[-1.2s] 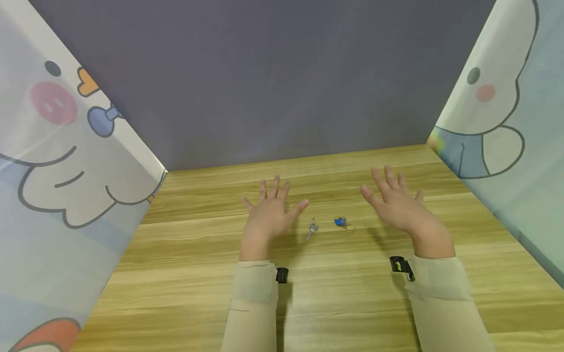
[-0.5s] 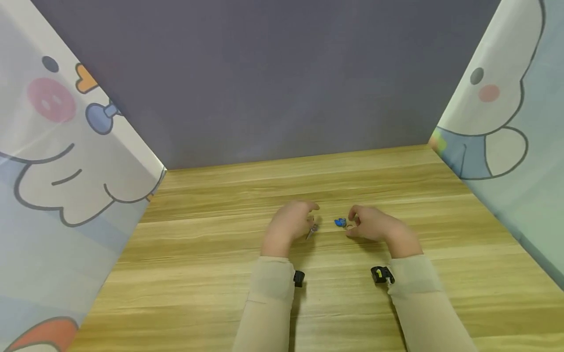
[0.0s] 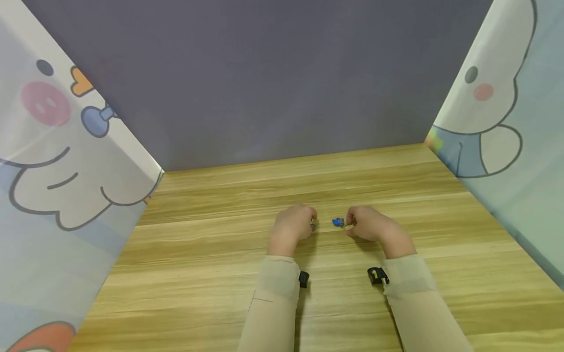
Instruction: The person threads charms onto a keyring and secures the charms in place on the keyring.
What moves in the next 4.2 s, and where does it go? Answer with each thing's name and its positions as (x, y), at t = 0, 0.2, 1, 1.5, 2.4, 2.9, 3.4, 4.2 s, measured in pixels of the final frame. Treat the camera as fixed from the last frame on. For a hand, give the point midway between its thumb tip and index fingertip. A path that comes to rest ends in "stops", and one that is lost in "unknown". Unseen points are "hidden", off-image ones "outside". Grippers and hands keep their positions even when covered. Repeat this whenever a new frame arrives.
small silver key-shaped charm: (313, 226) (312, 225) (311, 230) (313, 201) (317, 206) (320, 207) (327, 209) (326, 204)
gold keyring with blue charm: (342, 224) (342, 223) (350, 221) (362, 195) (345, 197) (331, 194) stops
left hand: (315, 225) (314, 227) (313, 222) (315, 191) (316, 199) (322, 199) stops
right hand: (349, 233) (351, 235) (348, 218) (357, 182) (340, 190) (332, 199) stops

